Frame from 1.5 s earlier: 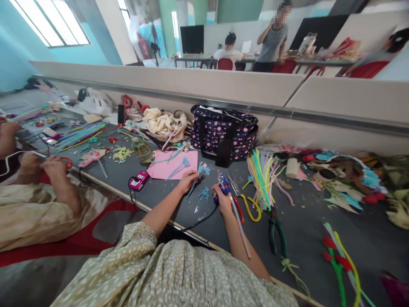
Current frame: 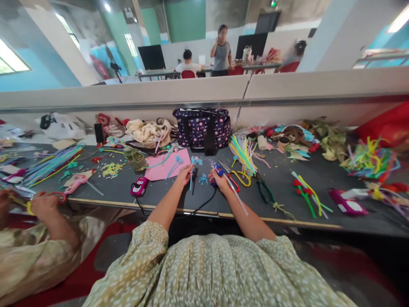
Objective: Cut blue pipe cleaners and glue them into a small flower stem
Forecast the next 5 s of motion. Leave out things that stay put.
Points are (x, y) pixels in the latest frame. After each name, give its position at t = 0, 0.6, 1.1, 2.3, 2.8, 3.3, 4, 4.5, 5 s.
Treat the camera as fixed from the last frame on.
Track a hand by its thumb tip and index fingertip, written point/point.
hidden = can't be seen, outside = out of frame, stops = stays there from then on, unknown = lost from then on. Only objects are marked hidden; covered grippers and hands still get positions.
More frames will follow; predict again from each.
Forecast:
right hand: (212, 169)/(211, 175) (212, 170)/(211, 176) (212, 170)/(210, 176) (216, 161)/(212, 166) (207, 168)/(207, 171) (206, 169)/(206, 171) stops

